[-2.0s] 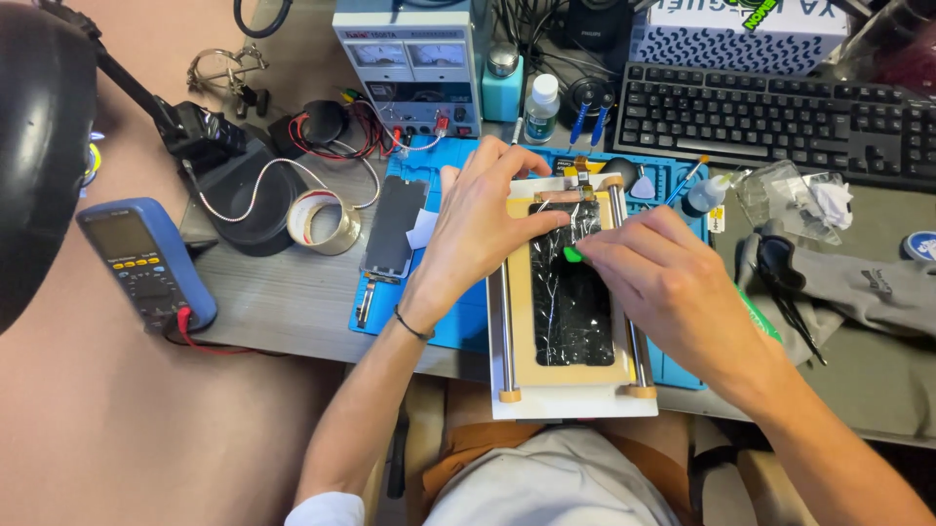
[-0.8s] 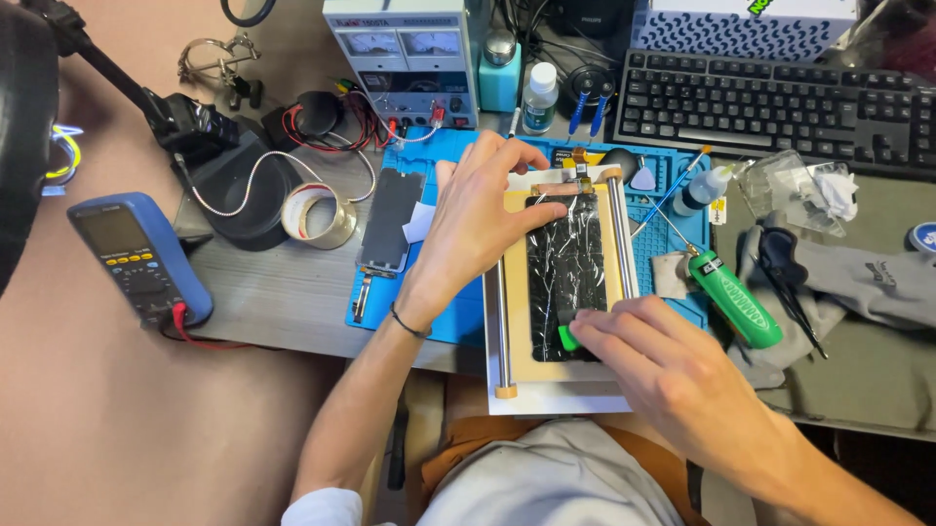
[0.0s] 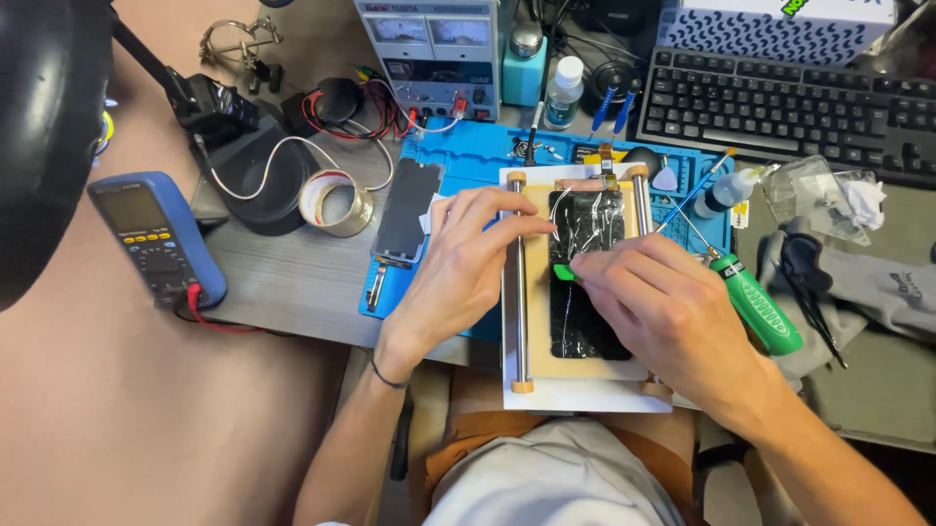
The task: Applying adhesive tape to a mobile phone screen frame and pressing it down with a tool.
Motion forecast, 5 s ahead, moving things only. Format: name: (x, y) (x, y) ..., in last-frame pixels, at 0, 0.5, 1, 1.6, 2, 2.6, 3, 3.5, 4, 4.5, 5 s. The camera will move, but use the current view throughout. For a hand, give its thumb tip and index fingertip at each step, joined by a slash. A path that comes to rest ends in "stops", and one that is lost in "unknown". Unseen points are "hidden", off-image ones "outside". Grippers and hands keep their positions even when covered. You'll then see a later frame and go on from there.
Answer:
green-handled razor scraper: (563, 269) (555, 364) (583, 285) (608, 322) (612, 375) (625, 326) (619, 233) (626, 170) (610, 169) (585, 187) (573, 187)
left hand: (493, 241)/(548, 228) (492, 247)/(558, 234) (503, 248)/(559, 234) (538, 260)/(576, 255) (541, 263)/(578, 259) (541, 310)/(575, 319) (547, 327)/(577, 333) (550, 325)/(580, 327) (558, 310)/(584, 299) (561, 310)/(584, 299) (565, 313)/(585, 300)
right hand: (585, 274)/(583, 272) (587, 386)/(567, 361) (601, 302)/(601, 297) (622, 328)/(637, 343) (638, 399)/(632, 378) (631, 340)/(632, 327) (623, 239)/(624, 230) (623, 179)/(631, 179) (612, 177)/(618, 178) (588, 189)/(589, 188) (575, 188)/(580, 183)

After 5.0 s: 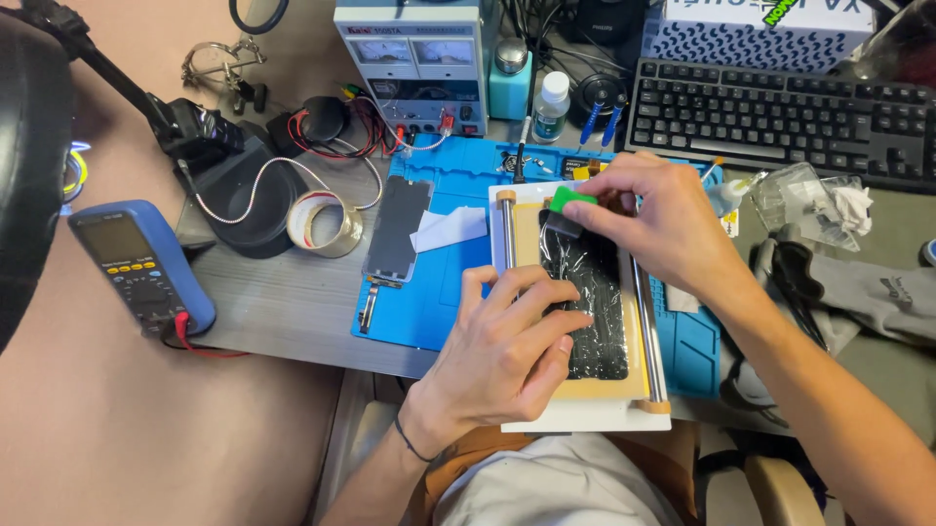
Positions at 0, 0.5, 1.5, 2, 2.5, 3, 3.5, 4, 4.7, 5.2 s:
green-handled razor scraper: (567, 206) (580, 186) (687, 236) (680, 244) (693, 258) (697, 265) (703, 273) (702, 274) (696, 268) (690, 265)
left hand: (564, 337)/(584, 324) (597, 350)/(586, 328) (559, 188)/(554, 196) (573, 186)/(554, 210) (571, 193)/(562, 205) (574, 199)/(557, 212) (568, 196)/(554, 217) (555, 204)/(557, 216) (583, 205)/(579, 212) (585, 207)/(580, 212)
right hand: (570, 207)/(574, 202) (577, 197)/(577, 192) (687, 245)/(696, 236) (685, 251)/(696, 247) (698, 265)/(706, 263) (702, 273)/(713, 270) (709, 282)/(719, 281) (709, 282)/(719, 279) (700, 275)/(707, 273) (693, 273)/(699, 272)

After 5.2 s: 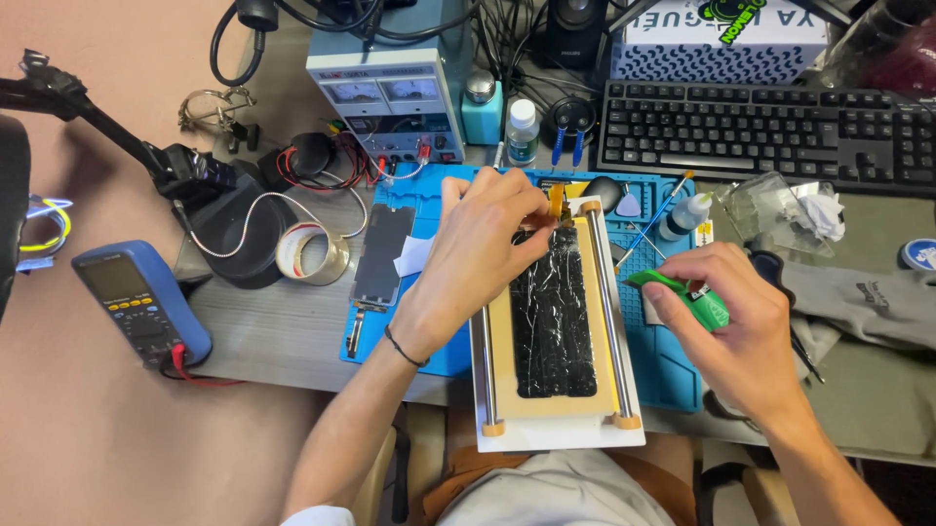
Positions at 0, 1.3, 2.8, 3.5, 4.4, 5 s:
green-handled razor scraper: (649, 281) (561, 249) (534, 251) (535, 252) (536, 249) (544, 246)
left hand: (548, 228)/(543, 233) (522, 224)/(549, 231) (505, 237)/(552, 220) (507, 236)/(550, 220) (509, 235)/(550, 219) (515, 237)/(542, 232)
right hand: (653, 288)/(659, 286) (590, 249)/(572, 247) (558, 259)/(548, 255) (555, 260)/(557, 266) (556, 261)/(554, 259) (570, 261)/(564, 263)

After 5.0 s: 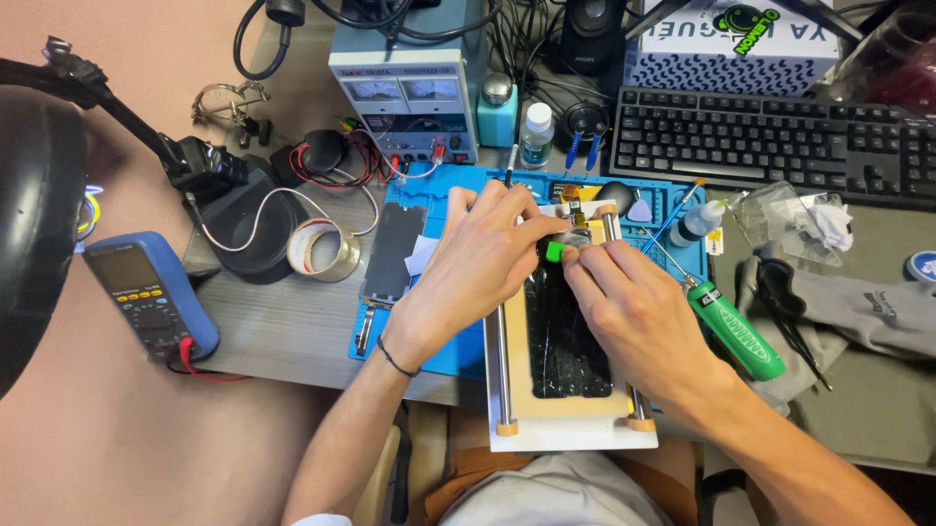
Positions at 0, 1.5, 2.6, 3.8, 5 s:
green-handled razor scraper: (556, 250) (554, 250) (665, 337) stops
left hand: (531, 240)/(559, 235) (532, 244)/(561, 237) (529, 233)/(550, 223) (523, 232)/(543, 223) (524, 260)/(542, 225)
right hand: (586, 265)/(579, 267) (583, 263)/(578, 268) (735, 254)/(730, 229) (564, 235)/(570, 255) (553, 240)/(572, 261)

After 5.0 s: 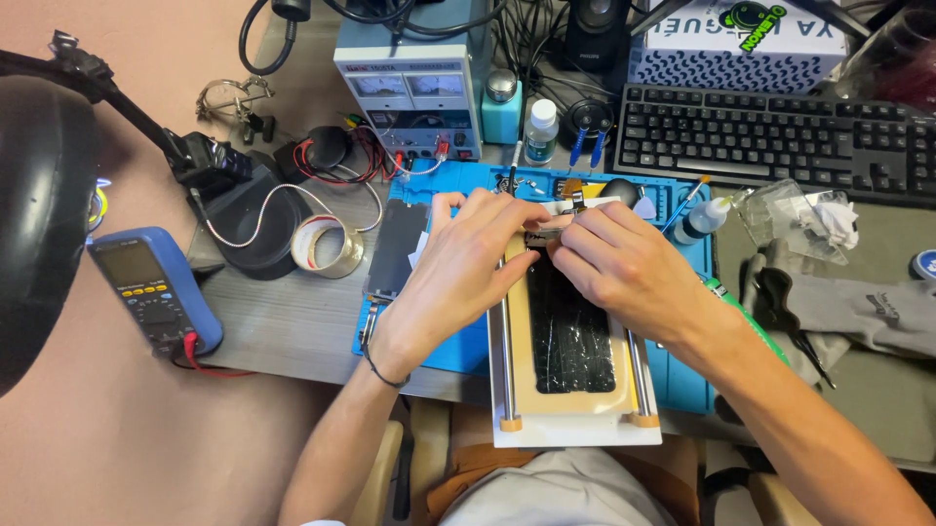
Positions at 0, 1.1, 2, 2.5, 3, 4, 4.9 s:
small metal blade: (538, 240) (541, 232) (528, 232) (532, 235) (551, 234) (593, 234) hidden
left hand: (528, 258)/(546, 222) (528, 255)/(545, 218) (526, 257)/(545, 218) (526, 256)/(546, 220) (530, 255)/(550, 216) (532, 255)/(548, 218) (469, 250)/(461, 257)
right hand: (557, 237)/(576, 258) (561, 231)/(577, 248) (545, 235)/(565, 250) (544, 237)/(566, 249) (566, 241)/(586, 253) (625, 232)/(630, 255) (762, 300)/(769, 299)

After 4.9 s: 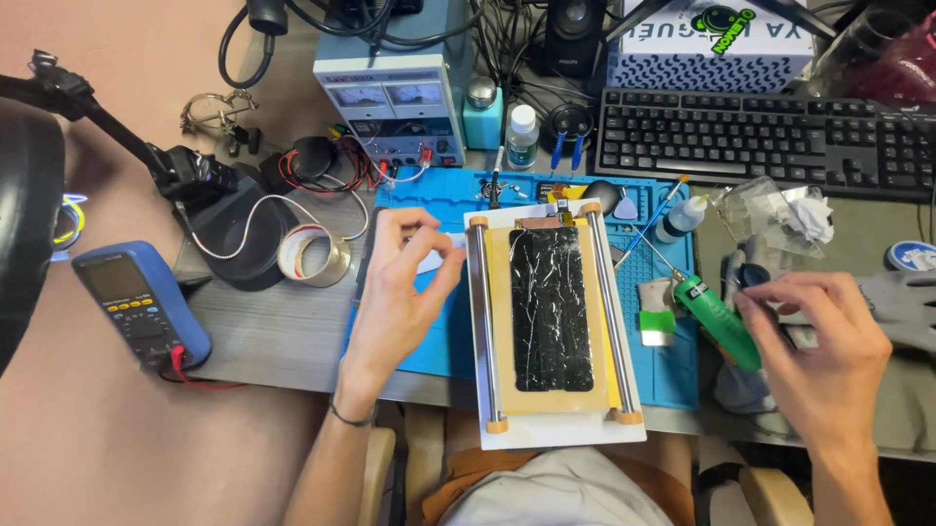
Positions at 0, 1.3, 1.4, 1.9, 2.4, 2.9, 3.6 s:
left hand: (456, 252)/(448, 259) (397, 217)/(423, 287) (405, 209)/(413, 274) (435, 211)/(439, 238) (429, 249)/(432, 208) (417, 240)/(423, 222) (422, 248)/(432, 235)
right hand: (745, 293)/(751, 293) (791, 322)/(794, 321) (784, 325)/(788, 323) (713, 330)/(712, 322) (565, 201)/(566, 184) (567, 191)/(567, 195) (618, 202)/(614, 196)

